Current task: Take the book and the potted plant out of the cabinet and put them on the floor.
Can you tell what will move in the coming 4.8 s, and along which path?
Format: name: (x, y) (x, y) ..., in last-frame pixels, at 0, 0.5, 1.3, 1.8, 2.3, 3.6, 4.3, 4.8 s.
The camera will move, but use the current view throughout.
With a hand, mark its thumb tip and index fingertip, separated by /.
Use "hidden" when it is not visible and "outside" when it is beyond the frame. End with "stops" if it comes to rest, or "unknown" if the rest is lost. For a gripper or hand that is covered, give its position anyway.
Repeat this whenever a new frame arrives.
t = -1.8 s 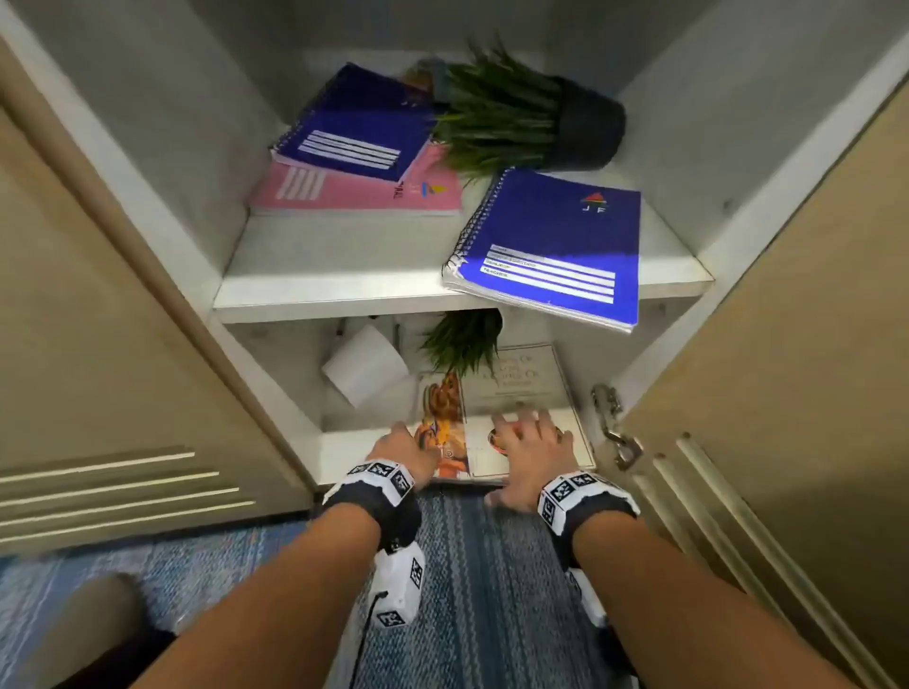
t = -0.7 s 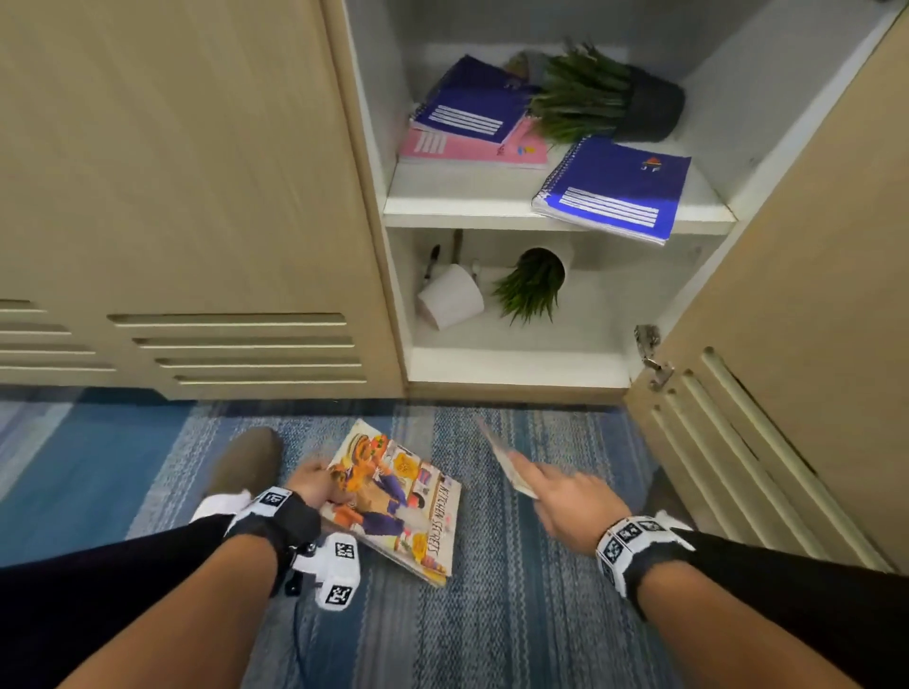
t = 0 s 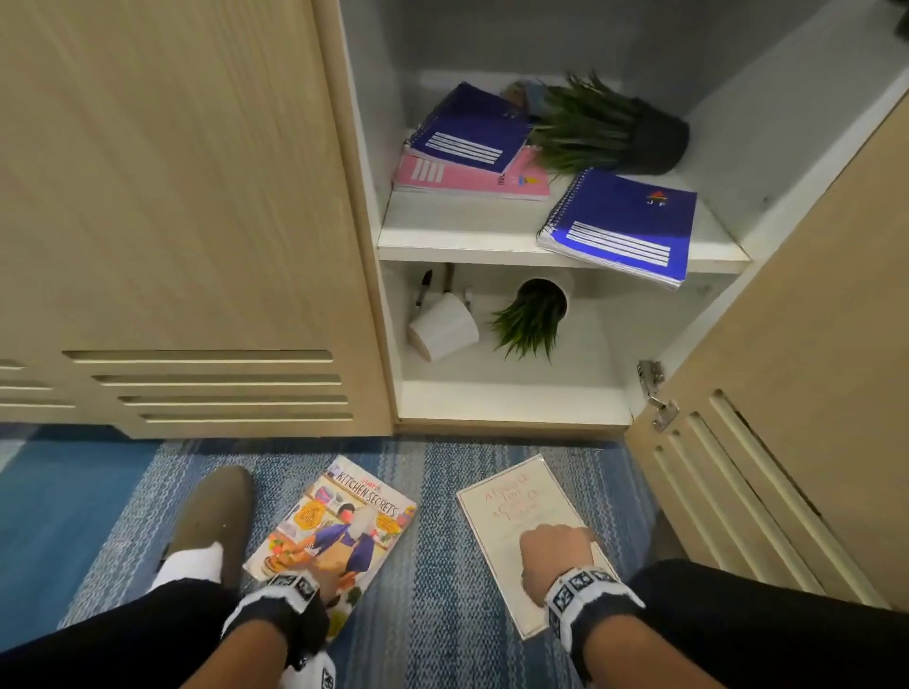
white cup: (443, 327) (443, 327) (448, 336) (454, 453) (430, 579) (422, 582) stops
plant in white pot: (534, 311) (534, 311) (544, 345) (531, 450) (538, 483) (549, 462) stops
white marker: (467, 298) (467, 298) (467, 298) (467, 298) (467, 298) (467, 298) (494, 312) (496, 321)
brown marker with black cap: (449, 277) (449, 277) (449, 277) (449, 277) (449, 277) (449, 277) (455, 282) (474, 300)
left hand: (354, 535)/(334, 521) (466, 352)/(462, 346) (465, 380)/(460, 329) (466, 499)/(434, 463) (407, 619)/(412, 613) (454, 301)/(444, 277) (447, 322)/(450, 303) (472, 324)/(454, 299)
right hand: (540, 563)/(539, 547) (549, 350)/(543, 341) (565, 327)/(564, 301) (566, 437)/(549, 424) (576, 517)/(565, 501) (471, 332)/(472, 315) (506, 342)/(500, 339) (510, 352)/(502, 344)

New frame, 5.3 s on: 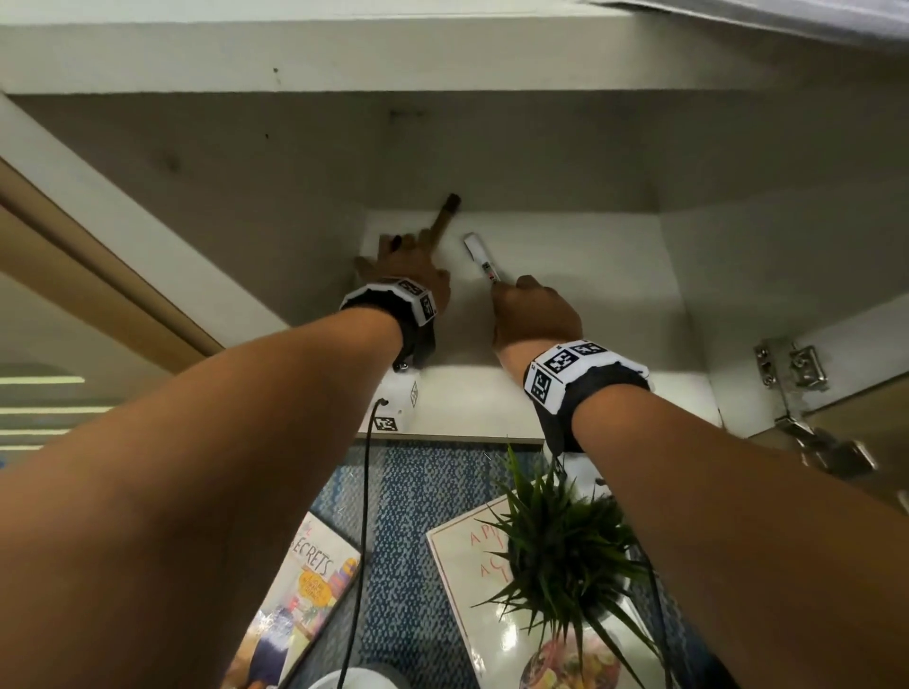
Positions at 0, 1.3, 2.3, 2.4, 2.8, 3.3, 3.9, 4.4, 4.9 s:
dark blue spiral notebook: outside outside outside outside outside outside (385, 3) (374, 269) (347, 429)
dark blue spiral notebook: (795, 17) (795, 17) (795, 17) (795, 17) (795, 17) outside outside (723, 285) (363, 542)
white marker: (481, 259) (353, 573) outside stops
brown marker with black cap: (442, 223) (341, 500) (380, 567) stops
pen with black cap: (396, 244) hidden outside stops
left hand: (443, 275)/(450, 209) (300, 567)/(310, 528) (271, 587)/(317, 570) (297, 568)/(340, 568) unknown
right hand: (508, 306)/(495, 290) (391, 642)/(381, 589) outside/(418, 664) (417, 671)/(399, 643) unknown

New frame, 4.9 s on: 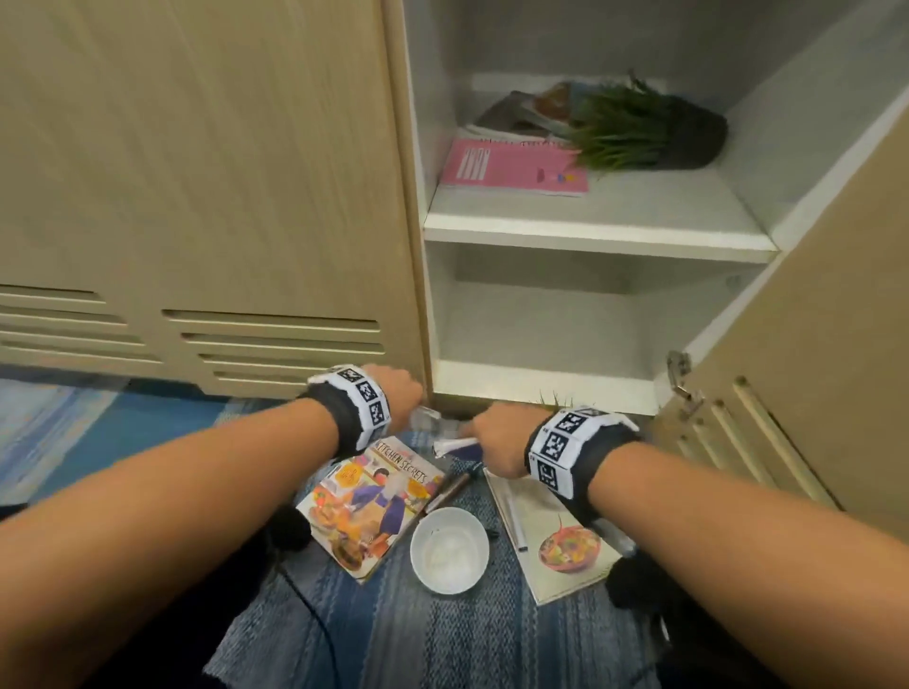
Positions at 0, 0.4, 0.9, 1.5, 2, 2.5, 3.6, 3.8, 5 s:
plant in black pot: (649, 128) (649, 128) (649, 128) (649, 128) (646, 130) (666, 149) (681, 154) (584, 227) (510, 566)
dark blue spiral notebook: (425, 418) (405, 437) (371, 460) stops
dark blue spiral notebook: (459, 446) (477, 463) stops
pink spiral notebook: (516, 165) (516, 165) (516, 165) (516, 165) (512, 166) (512, 175) (515, 243) (468, 411) (355, 615)
left hand: (409, 415)/(406, 414) (372, 456)/(413, 435) (418, 432)/(439, 433) (544, 174)/(545, 181) (569, 186)/(554, 180) (570, 207)/(546, 202) (535, 292)/(548, 267) (475, 380)/(484, 361) (331, 565)/(328, 569)
right hand: (474, 450)/(481, 449) (515, 475)/(503, 468) (506, 414)/(494, 416) (641, 166)/(624, 157) (671, 175)/(667, 111) (698, 156)/(702, 89) (628, 221)/(689, 154) (543, 297)/(572, 246) (511, 641)/(516, 587)

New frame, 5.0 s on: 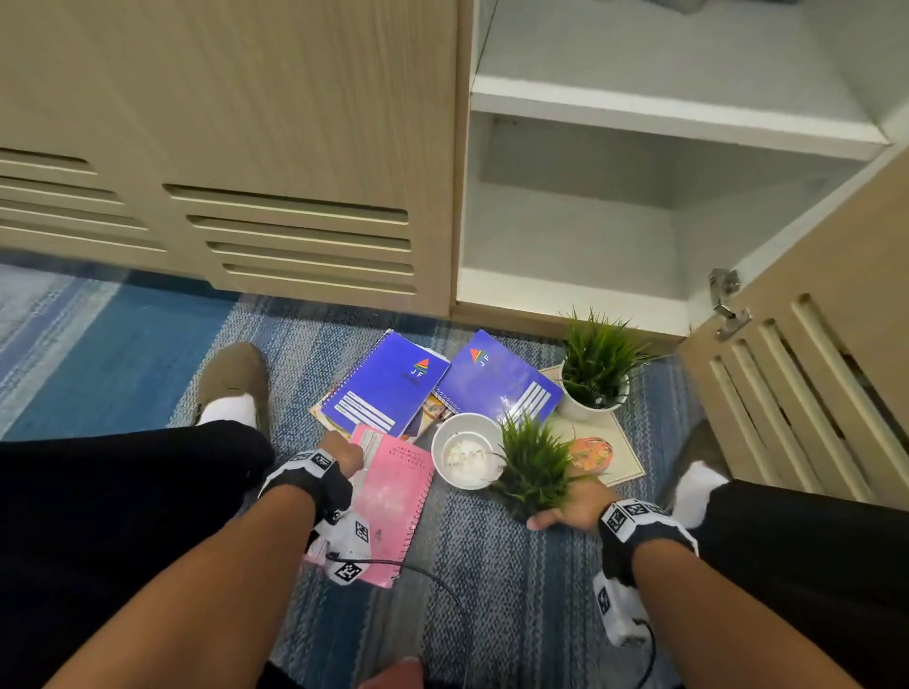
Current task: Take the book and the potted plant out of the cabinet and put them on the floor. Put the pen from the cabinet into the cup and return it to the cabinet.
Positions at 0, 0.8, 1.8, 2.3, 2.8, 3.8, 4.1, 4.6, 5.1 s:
plant in black pot: (531, 469) (542, 510) stops
black restaurant guide book: outside outside hidden hidden outside (578, 29) (597, 38) (588, 81) (357, 315)
light blue spiral notebook: outside outside outside outside outside (762, 41) (769, 41) (821, 80) (702, 173)
Kitchen Secrets cookbook with food pictures: outside outside outside outside outside (644, 36) (646, 40) (680, 89) (625, 290)
left hand: (353, 460)/(350, 464) (461, 349)/(462, 361) unknown
right hand: (528, 533)/(531, 489) (591, 437)/(567, 429) (670, 28)/(690, 0) outside (697, 17)/outside (728, 76)/(706, 142) (677, 85)/(675, 126) (736, 151)/(759, 144) (735, 249)/(732, 209)

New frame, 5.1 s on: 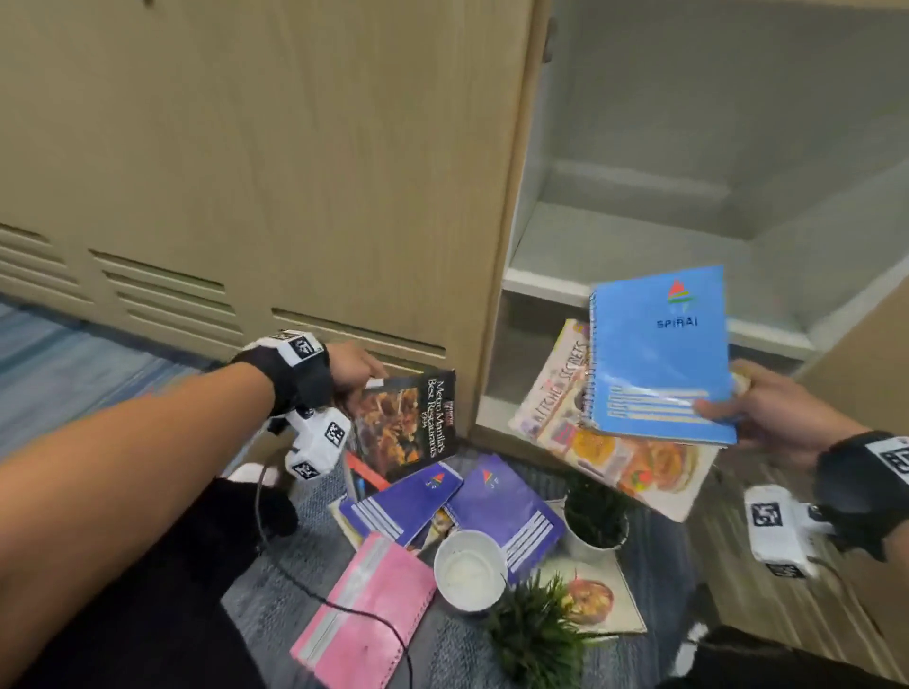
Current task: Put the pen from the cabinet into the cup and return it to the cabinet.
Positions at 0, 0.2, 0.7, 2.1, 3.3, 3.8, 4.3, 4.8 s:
white cup: (470, 570) (470, 570) (470, 570) (470, 570) (404, 455) (402, 473) (398, 465) (389, 446)
dark blue spiral notebook: (504, 513) (504, 513) (504, 513) (504, 513) (494, 506) (484, 534) (493, 521) (445, 453)
black restaurant guide book: (401, 423) (355, 421) (312, 458) stops
light blue spiral notebook: (659, 357) (562, 423) (409, 539) (377, 604) stops
Kitchen Secrets cookbook with food pictures: (604, 433) (541, 513) (358, 597) (354, 666) stops
left hand: (354, 400)/(386, 396) (327, 410)/(336, 402) (286, 475)/(288, 459) (435, 516)/(444, 512) (406, 516)/(393, 425) (413, 538)/(388, 454) (408, 523)/(383, 446) (403, 499)/(369, 429)
right hand: (695, 413)/(692, 382) (609, 461)/(597, 438) (432, 565)/(427, 538) (507, 547)/(515, 527) (504, 504)/(501, 494) (504, 560)/(539, 537) (527, 538)/(530, 539) (469, 481)/(459, 481)

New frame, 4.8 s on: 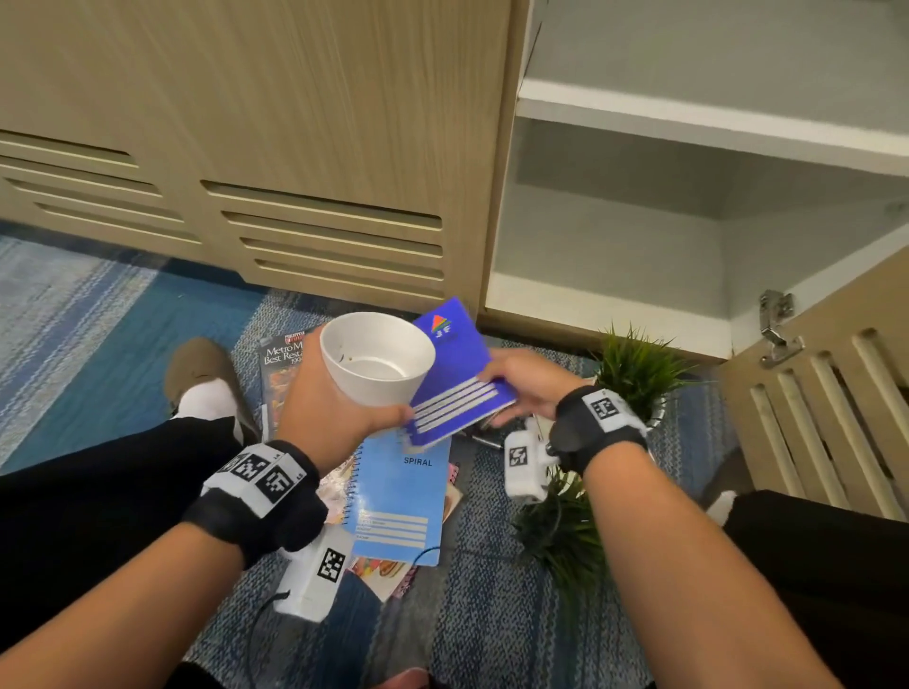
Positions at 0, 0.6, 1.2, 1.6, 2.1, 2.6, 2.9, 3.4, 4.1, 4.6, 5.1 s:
white cup: (376, 361) (377, 363) (375, 360) (376, 359) (369, 360) (376, 344) (396, 353) (480, 337) (444, 253) (434, 238) hidden
dark blue spiral notebook: (452, 372) (387, 399) stops
white marker: hidden (533, 435) (511, 444) (519, 442) (532, 393) (521, 384) (517, 320) (503, 290) (492, 242) (495, 203) hidden
brown marker with black cap: hidden (502, 402) (502, 402) (502, 402) (502, 402) (518, 367) (503, 305) (478, 283) (443, 201) (431, 183) hidden
pen with black cap: (483, 440) (483, 440) (483, 440) (476, 445) (488, 401) (506, 340) (519, 293) (525, 211) (482, 188) (459, 155) hidden
left hand: (407, 415)/(352, 334) (408, 417)/(354, 336) (412, 416)/(352, 331) (411, 412)/(357, 333) (405, 413)/(351, 333) (407, 400)/(356, 323) (424, 414)/(376, 329) (520, 391)/(481, 299) (504, 299)/(431, 224) (480, 289)/(413, 211) unknown
right hand: (483, 379)/(472, 380) (522, 457)/(555, 432) (494, 424)/(499, 434) (495, 443)/(491, 454) (506, 398)/(520, 412) (499, 391)/(506, 396) (488, 319)/(490, 334) (461, 257)/(473, 230) (473, 238)/(483, 210) (440, 293)/(434, 234) unknown

